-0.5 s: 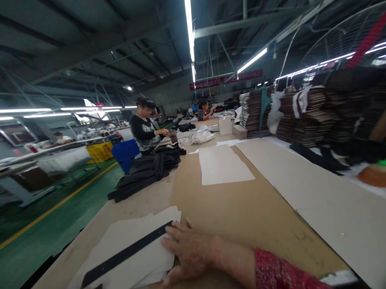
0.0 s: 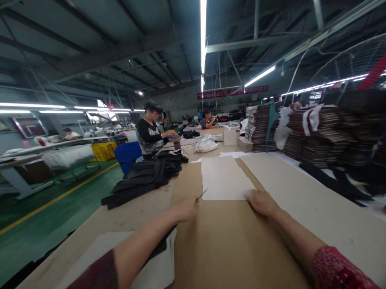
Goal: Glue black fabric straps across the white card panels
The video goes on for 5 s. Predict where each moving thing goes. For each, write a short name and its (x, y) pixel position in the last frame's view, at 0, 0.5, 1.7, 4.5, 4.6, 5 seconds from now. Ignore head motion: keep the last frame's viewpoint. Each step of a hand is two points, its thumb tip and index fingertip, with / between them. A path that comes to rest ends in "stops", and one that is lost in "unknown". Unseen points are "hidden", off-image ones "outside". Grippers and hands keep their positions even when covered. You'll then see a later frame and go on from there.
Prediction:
white card panel: (226, 180) (228, 200) outside stops
black fabric strap: hidden hidden outside outside outside (238, 285)
bunch of black fabric straps: (200, 197) (210, 208) outside outside outside (188, 285)
left hand: (199, 204)/(198, 207) (208, 221)/(206, 214) outside outside outside outside
right hand: (248, 195)/(252, 195) (248, 209)/(254, 209) outside (281, 270)/(283, 267) (280, 269)/(283, 267) (281, 264)/(283, 265)

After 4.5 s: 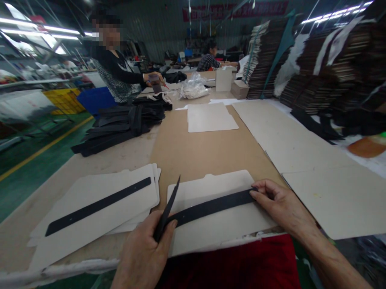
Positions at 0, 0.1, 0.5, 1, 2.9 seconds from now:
black fabric strap: (212, 206) (213, 205) (213, 202) (213, 203) (220, 204)
bunch of black fabric straps: (165, 215) (169, 213) (170, 207) (170, 206) (182, 203)
left hand: (175, 221)/(172, 220) (176, 218)/(172, 217) (176, 211)/(174, 212) (176, 211)/(174, 213) (176, 215)/(178, 214)

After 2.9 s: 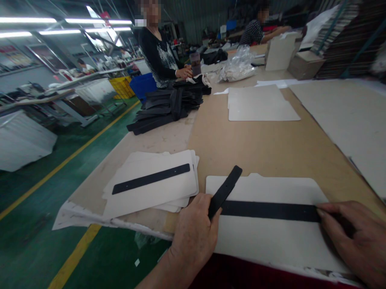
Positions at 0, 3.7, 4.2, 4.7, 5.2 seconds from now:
black fabric strap: (267, 210) hidden (148, 186) stops
white card panel: (261, 104) (256, 102) (259, 155) (289, 212) (289, 212)
bunch of black fabric straps: (221, 197) (237, 112) (241, 132) (253, 198) (256, 238)
left hand: (214, 208)/(215, 207) (236, 124)/(232, 120) unknown
right hand: (321, 214)/(321, 209) (277, 112)/(282, 120) (295, 185)/(286, 174) (345, 244)/(319, 219) (307, 231)/(291, 197)

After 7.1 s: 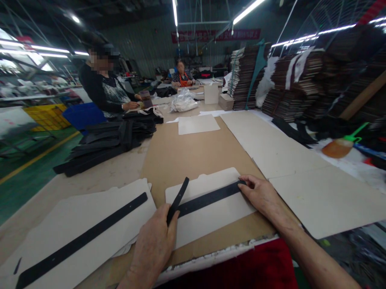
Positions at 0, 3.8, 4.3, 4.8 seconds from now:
bunch of black fabric straps: (176, 204) hidden hidden (178, 214)

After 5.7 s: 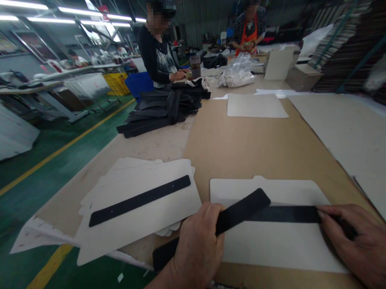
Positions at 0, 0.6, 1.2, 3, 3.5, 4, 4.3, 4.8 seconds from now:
black fabric strap: (274, 214) (270, 210) (269, 210) (287, 207) (274, 212) (269, 209) (267, 209) (266, 208)
bunch of black fabric straps: (226, 220) (224, 210) (223, 209) (233, 225) (227, 218) (224, 207) (225, 204) (223, 202)
left hand: (212, 231)/(224, 214) (213, 219)/(220, 201) (210, 217)/(216, 198) (212, 233)/(226, 212) (213, 221)/(224, 208) (210, 216)/(220, 204) (211, 212)/(219, 203) (211, 210)/(217, 199)

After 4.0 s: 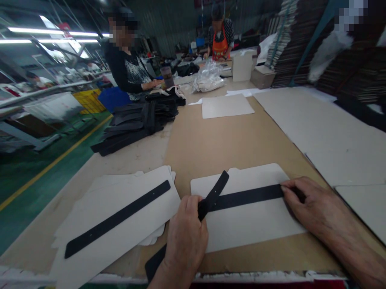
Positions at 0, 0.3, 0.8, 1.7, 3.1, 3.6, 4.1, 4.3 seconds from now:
bunch of black fabric straps: (206, 204) (206, 201) (205, 200) (204, 199) hidden hidden (214, 210) (210, 209)
left hand: (194, 216)/(202, 202) (194, 212)/(201, 201) (194, 210)/(200, 199) (196, 207)/(199, 197) unknown

